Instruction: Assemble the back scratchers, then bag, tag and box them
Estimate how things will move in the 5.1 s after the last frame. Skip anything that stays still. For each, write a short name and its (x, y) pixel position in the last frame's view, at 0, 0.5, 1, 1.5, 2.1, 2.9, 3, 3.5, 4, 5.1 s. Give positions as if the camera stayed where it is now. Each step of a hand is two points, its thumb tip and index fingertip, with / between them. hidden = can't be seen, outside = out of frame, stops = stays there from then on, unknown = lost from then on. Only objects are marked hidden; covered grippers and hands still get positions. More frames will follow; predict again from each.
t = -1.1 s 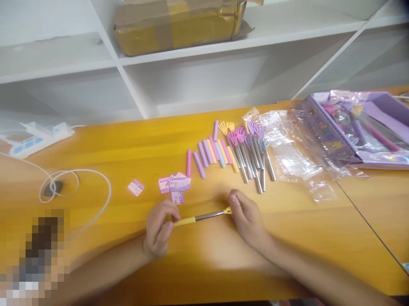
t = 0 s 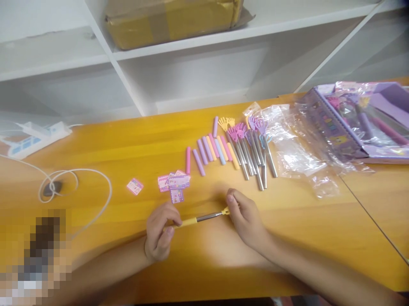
yellow telescopic back scratcher: (204, 218) (205, 218) (200, 211) (200, 206) (193, 174) (189, 130) (195, 113) (222, 106) (224, 115) (186, 183)
left hand: (171, 227)/(179, 227) (173, 228)/(181, 229) (171, 222)/(179, 216) (182, 207)/(185, 198) (177, 178)/(177, 173) (107, 142)/(106, 143) (84, 135)/(79, 135) (79, 138)/(76, 136) (63, 143)/(62, 142) (175, 185)/(175, 180)
right hand: (229, 194)/(235, 211) (229, 195)/(234, 212) (225, 191)/(227, 200) (223, 203)/(223, 200) (221, 170)/(212, 171) (311, 106)/(307, 109) (373, 77)/(363, 87) outside outside (203, 183)/(201, 183)

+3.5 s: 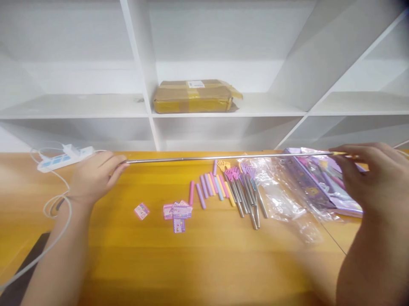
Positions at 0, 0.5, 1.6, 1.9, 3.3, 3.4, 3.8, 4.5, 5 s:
yellow telescopic back scratcher: (224, 157) (225, 163) (197, 207) (198, 211) (226, 157) (231, 158) (238, 162) (218, 174) (196, 216)
left hand: (126, 163)/(123, 161) (120, 165)/(119, 164) (188, 208)/(189, 203) (187, 210)/(192, 208) (133, 164)/(130, 167) (133, 165)/(131, 166) (132, 171)/(127, 169) (136, 180)/(143, 174) (184, 213)/(189, 209)
right hand: (328, 153)/(330, 151) (340, 160)/(335, 158) (210, 209)/(207, 209) (207, 214)/(209, 219) (333, 149)/(323, 151) (338, 147)/(329, 148) unknown

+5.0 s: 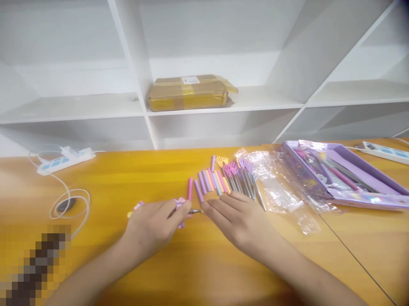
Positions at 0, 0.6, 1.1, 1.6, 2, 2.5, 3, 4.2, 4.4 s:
yellow telescopic back scratcher: (192, 212) (191, 211) (203, 164) (220, 162) (224, 167) (236, 169) (240, 178) (199, 206) (199, 204)
left hand: (180, 209)/(185, 205) (186, 210)/(178, 210) (130, 176)/(125, 177) (116, 170)/(107, 173) (119, 174)/(104, 183) (118, 180)/(118, 182) (157, 195)/(157, 195) (201, 221)/(199, 223) (201, 219)/(199, 222)
right hand: (209, 212)/(203, 210) (209, 209)/(206, 211) (296, 159)/(281, 162) (326, 148)/(323, 145) (323, 153)/(332, 155) unknown

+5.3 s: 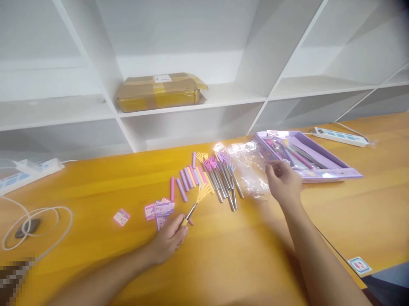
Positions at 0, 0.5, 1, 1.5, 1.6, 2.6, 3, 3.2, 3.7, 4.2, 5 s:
yellow telescopic back scratcher: (190, 212) (192, 213) (193, 213) (193, 215) (191, 214) (210, 224) (210, 223) (212, 224) (211, 228) (221, 211) (210, 217)
clear plastic sleeve bag: (273, 180) (235, 193) (197, 206) (189, 202) (188, 203) (160, 209) (150, 219) (165, 223) (163, 233) (158, 228) (158, 221)
left hand: (188, 226)/(191, 228) (192, 242)/(201, 229) (191, 237)/(196, 235) (191, 233)/(195, 242) (191, 232)/(195, 240) (181, 221)/(178, 215) (183, 227)/(180, 214) (184, 228)/(185, 214) (194, 250)/(195, 223) (192, 237)/(187, 214) (186, 221)/(181, 203)
right hand: (267, 166)/(266, 163) (239, 184)/(231, 178) (218, 215)/(207, 199) (215, 212)/(212, 199) (212, 210)/(213, 195) (194, 225)/(196, 210) (195, 223)/(196, 213) (196, 217)/(197, 214) (192, 228)/(193, 218) (214, 199)/(207, 208) (205, 217)/(209, 229)

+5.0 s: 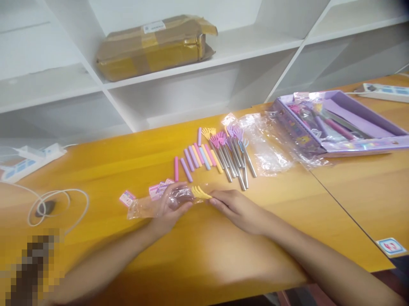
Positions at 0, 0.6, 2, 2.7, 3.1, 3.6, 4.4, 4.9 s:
yellow telescopic back scratcher: (216, 200) (219, 200) (213, 213) (213, 216) (206, 201) (207, 198) (204, 202) (202, 198)
clear plastic sleeve bag: (161, 204) (168, 193) (164, 199) (167, 201) (153, 190) (153, 198) (159, 196) (159, 184)
left hand: (191, 203)/(185, 185) (186, 196)/(185, 190) (202, 215)/(199, 201) (205, 223)/(201, 215) (185, 192)/(186, 196) (193, 203)/(186, 198) (193, 206)/(188, 197) (186, 195)/(185, 199)
right hand: (211, 200)/(216, 211) (213, 200)/(217, 213) (206, 212)/(199, 185) (206, 220)/(196, 192) (211, 206)/(217, 206) (213, 199)/(219, 208) (207, 202)/(215, 213) (209, 199)/(212, 211)

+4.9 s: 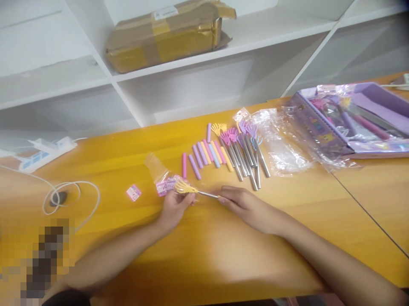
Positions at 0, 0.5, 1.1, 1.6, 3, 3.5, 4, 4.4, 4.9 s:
yellow telescopic back scratcher: (211, 196) (207, 199) (194, 190) (194, 193) (187, 188) (182, 186) (182, 185) (188, 189) (185, 184)
clear plastic sleeve bag: (166, 179) (174, 184) (163, 169) (179, 183) (182, 185) (180, 183) (180, 182) (185, 186) (182, 182)
left hand: (194, 191)/(192, 195) (202, 200)/(203, 197) (184, 183)/(182, 183) (205, 209)/(204, 205) (208, 220)/(205, 214) (209, 222)/(206, 216) (210, 224)/(207, 218) (198, 203)/(204, 206) (204, 209)/(207, 207)
right hand: (219, 197)/(221, 209) (214, 202)/(208, 208) (224, 213)/(216, 202) (216, 231)/(208, 214) (217, 229)/(207, 218) (214, 228)/(201, 215) (214, 224)/(201, 214) (217, 224)/(207, 222) (213, 217)/(213, 219)

